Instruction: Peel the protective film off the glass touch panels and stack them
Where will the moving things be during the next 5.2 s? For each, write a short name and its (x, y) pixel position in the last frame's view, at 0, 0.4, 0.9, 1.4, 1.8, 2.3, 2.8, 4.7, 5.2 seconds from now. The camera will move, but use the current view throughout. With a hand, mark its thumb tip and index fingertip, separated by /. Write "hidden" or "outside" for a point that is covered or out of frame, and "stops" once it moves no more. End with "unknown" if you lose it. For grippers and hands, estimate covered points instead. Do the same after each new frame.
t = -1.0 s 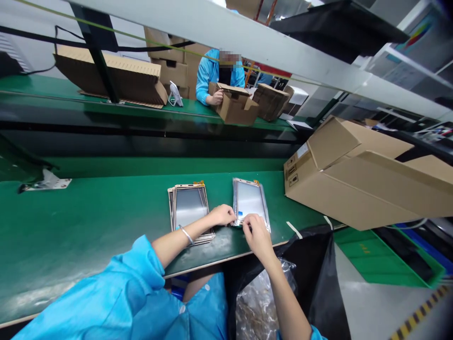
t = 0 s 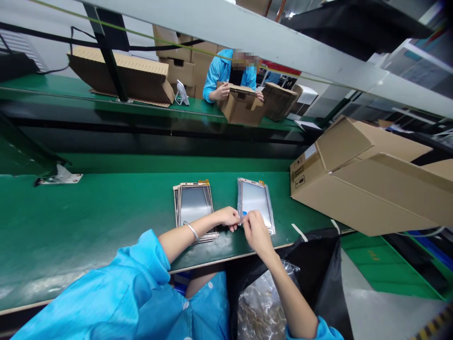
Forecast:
glass touch panel: (256, 204) (255, 205) (255, 204) (247, 206) (235, 211) (215, 207) (212, 206) hidden (200, 261)
left hand: (244, 225)/(242, 224) (244, 225)/(241, 224) (244, 220)/(241, 220) (239, 192)/(253, 204) (209, 193)/(232, 200) (188, 194)/(207, 194) (191, 194)/(207, 194) unknown
right hand: (249, 218)/(247, 223) (244, 222)/(245, 224) (243, 221)/(240, 226) (239, 226)/(237, 231) (223, 245)/(217, 238) (214, 247)/(202, 235) (208, 240)/(199, 238) unknown

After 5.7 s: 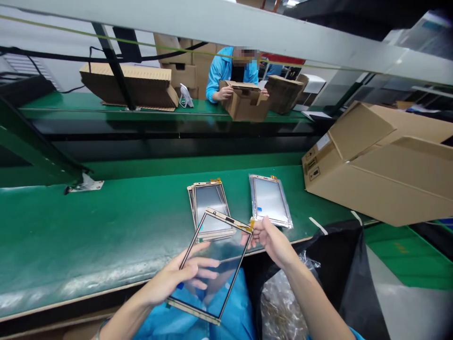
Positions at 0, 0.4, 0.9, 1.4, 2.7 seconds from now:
glass touch panel: (211, 265) (203, 265) (198, 275) (191, 282) (179, 216)
left hand: (199, 264)/(209, 246) (193, 264)/(204, 246) (188, 280)/(204, 260) (183, 272)/(200, 252) (171, 223)/(172, 207)
right hand: (260, 215)/(245, 237) (239, 227)/(239, 242) (222, 233)/(218, 238) (247, 247)/(245, 256) unknown

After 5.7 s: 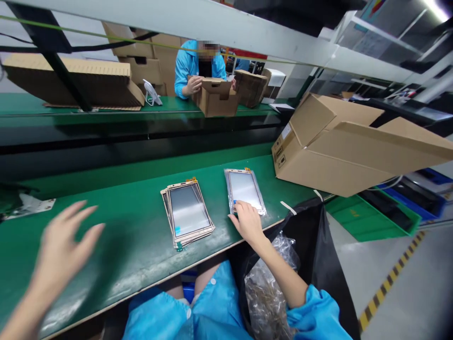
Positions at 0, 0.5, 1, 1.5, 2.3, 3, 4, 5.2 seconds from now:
glass touch panel: (244, 191) (244, 191) (244, 191) (244, 189) (248, 188) (256, 190) (255, 191) (226, 196)
left hand: (109, 221)/(116, 204) (224, 213)/(231, 202) (226, 213)/(231, 201) (230, 224)/(231, 206) (250, 176)/(250, 181) (260, 175)/(259, 179) (266, 185)/(257, 190) (201, 176)/(229, 187)
right hand: (232, 213)/(232, 210) (236, 209)/(234, 212) (240, 202)/(238, 205) (223, 198)/(228, 198) (248, 190)/(257, 199) (259, 177)/(264, 189) (258, 179)/(262, 185) (211, 206)/(211, 208)

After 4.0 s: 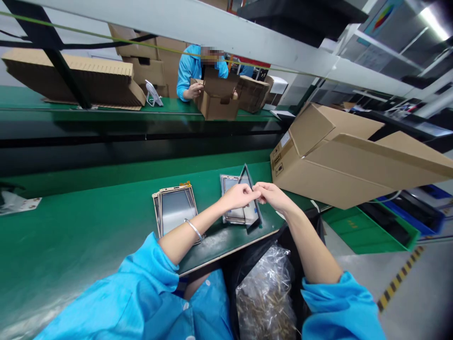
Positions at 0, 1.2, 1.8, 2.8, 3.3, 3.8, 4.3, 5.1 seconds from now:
glass touch panel: (249, 199) (217, 205) (180, 213) (176, 253) (160, 254) (172, 262) (181, 268) (150, 304)
clear protective film: hidden hidden hidden (159, 236) (171, 234) (407, 300) (268, 268) hidden
left hand: (260, 195)/(251, 199) (193, 183)/(222, 195) (156, 197)/(183, 194) (170, 266)/(169, 250) (146, 276)/(135, 244) unknown
right hand: (252, 188)/(257, 195) (201, 215)/(201, 217) (177, 251)/(169, 252) (211, 203)/(218, 208) (199, 233)/(201, 238) (394, 300)/(359, 276) (260, 241)/(257, 249) (197, 243)/(194, 248)

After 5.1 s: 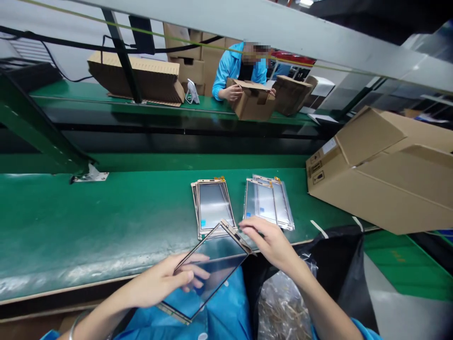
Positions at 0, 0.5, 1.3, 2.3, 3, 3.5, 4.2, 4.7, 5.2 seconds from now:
glass touch panel: (205, 270) (201, 282) (201, 278) (193, 211) (193, 222) (176, 218) (172, 210) hidden hidden
thin tan backing strip: hidden hidden hidden (192, 250) (195, 258) (191, 261) (203, 278) hidden hidden
left hand: (198, 272)/(208, 259) (196, 284)/(209, 272) (196, 276)/(210, 267) (184, 214)/(188, 200) (187, 225)/(195, 211) (177, 227)/(176, 206) (173, 221)/(164, 200) unknown
right hand: (243, 229)/(238, 233) (233, 232)/(232, 241) (235, 234)/(231, 238) unknown

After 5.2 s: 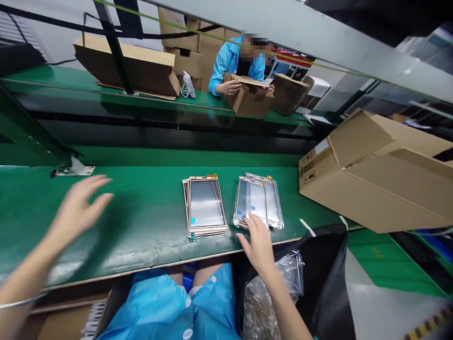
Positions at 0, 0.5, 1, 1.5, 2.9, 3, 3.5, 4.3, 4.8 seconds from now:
glass touch panel: (251, 201) (259, 205) (233, 202) (220, 199) (216, 236) (212, 236) (213, 246) (213, 260) (195, 264)
clear protective film: hidden hidden hidden hidden (206, 220) (197, 230) (317, 284) hidden hidden
right hand: (242, 232)/(243, 221) (247, 226)/(240, 219) (237, 241)/(225, 230) (225, 241)/(213, 234) (222, 212)/(225, 220) (220, 219)/(219, 227) (362, 284)/(335, 274) (269, 228)/(256, 239) (237, 223)/(236, 238)

